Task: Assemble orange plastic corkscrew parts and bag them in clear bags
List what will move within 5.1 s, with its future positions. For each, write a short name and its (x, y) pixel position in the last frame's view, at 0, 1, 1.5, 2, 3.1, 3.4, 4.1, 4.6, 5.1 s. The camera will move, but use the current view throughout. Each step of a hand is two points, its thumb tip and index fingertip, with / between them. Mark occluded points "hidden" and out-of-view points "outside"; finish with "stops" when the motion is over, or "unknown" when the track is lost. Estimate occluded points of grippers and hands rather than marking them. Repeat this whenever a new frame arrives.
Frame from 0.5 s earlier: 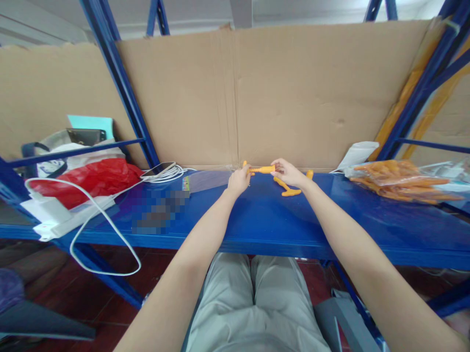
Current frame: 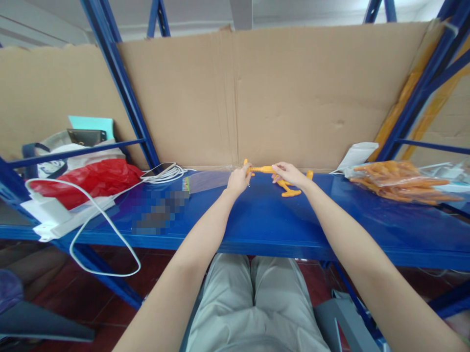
orange T-handle corkscrew: (249, 169) (249, 174) (256, 180) hidden (258, 180) stops
orange plastic corkscrew sheath: (267, 169) (299, 158) (321, 172) (317, 178) stops
orange T-handle corkscrew: (291, 193) (291, 193) (291, 193) (291, 193) (279, 190) (263, 181) (249, 167) (248, 168) (250, 174)
orange plastic corkscrew sheath: (281, 183) (281, 183) (281, 183) (281, 183) (278, 174) (275, 174) (266, 161) (266, 168) (267, 170)
left hand: (249, 172)/(251, 165) (244, 175)/(248, 170) (251, 180)/(258, 179) (260, 189)/(267, 190) (261, 181)/(264, 180) (266, 185)/(265, 174) (247, 171)/(250, 163) (246, 173)/(251, 163) (249, 181)/(251, 172)
right hand: (269, 167)/(271, 170) (299, 163)/(300, 156) (314, 177)/(321, 175) (311, 179)/(318, 174) (275, 180)/(269, 174) (274, 176)/(270, 172) (272, 159)/(273, 153) (269, 163)/(272, 167) (271, 172)/(268, 166)

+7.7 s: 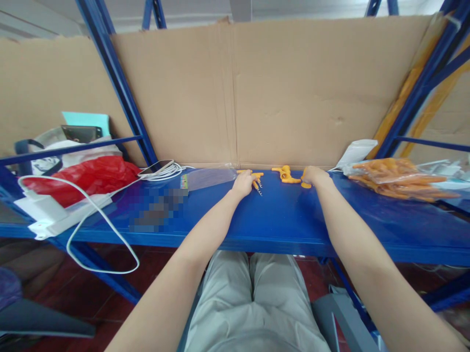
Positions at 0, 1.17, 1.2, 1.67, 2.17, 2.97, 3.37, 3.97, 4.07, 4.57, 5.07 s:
orange T-handle corkscrew: (291, 180) (285, 178) (285, 179) (281, 180) (278, 176) (258, 164) (254, 163) (249, 164) (249, 164) (247, 164) (246, 169)
orange plastic corkscrew sheath: (286, 170) (286, 170) (286, 170) (290, 171) (284, 170) (272, 169) (271, 167) (268, 166) (268, 167) (268, 165) (277, 170)
left hand: (251, 180)/(256, 181) (255, 182)/(253, 179) (255, 182)/(253, 178) (256, 180)/(255, 178) (255, 176)/(259, 169) (257, 169)/(257, 168) (253, 166)/(253, 160) (246, 168)/(249, 152) (246, 168)/(249, 153) (246, 170)/(245, 155) (242, 172)/(243, 158)

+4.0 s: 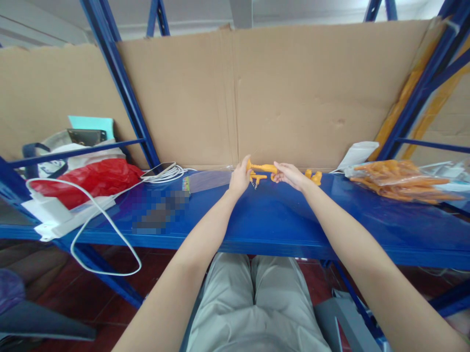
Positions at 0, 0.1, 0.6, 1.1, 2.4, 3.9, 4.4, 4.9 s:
orange plastic corkscrew sheath: (269, 168) (269, 169) (269, 167) (278, 172) hidden (303, 178) stops
orange T-handle corkscrew: (279, 172) (279, 172) (279, 172) (279, 172) (279, 172) (246, 167) stops
orange plastic corkscrew sheath: (274, 177) (274, 177) (274, 177) (274, 177) (274, 177) (264, 169) stops
left hand: (248, 170)/(250, 155) (247, 170)/(250, 155) (247, 172)/(247, 157) (243, 174)/(244, 161) (276, 197)/(272, 198) (246, 171)/(249, 167) stops
right hand: (271, 161)/(274, 169) (271, 163)/(274, 171) (270, 172)/(270, 164) (280, 175)/(274, 169) (285, 177)/(279, 170) (265, 170)/(265, 165) (266, 173)/(268, 166) (269, 170)/(266, 167)

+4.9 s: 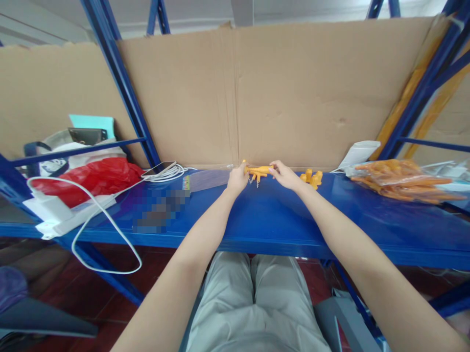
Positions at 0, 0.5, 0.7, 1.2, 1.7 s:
orange T-handle corkscrew: (248, 169) (252, 174) (257, 176) stops
orange plastic corkscrew sheath: (266, 170) (271, 169) (273, 169) (271, 174) (275, 175)
left hand: (245, 172)/(249, 165) (254, 176)/(253, 172) (259, 179)/(257, 175) stops
right hand: (269, 169)/(266, 166) (279, 168)/(270, 166) (281, 166)/(271, 163) (271, 174)/(267, 172) (278, 172)/(272, 173)

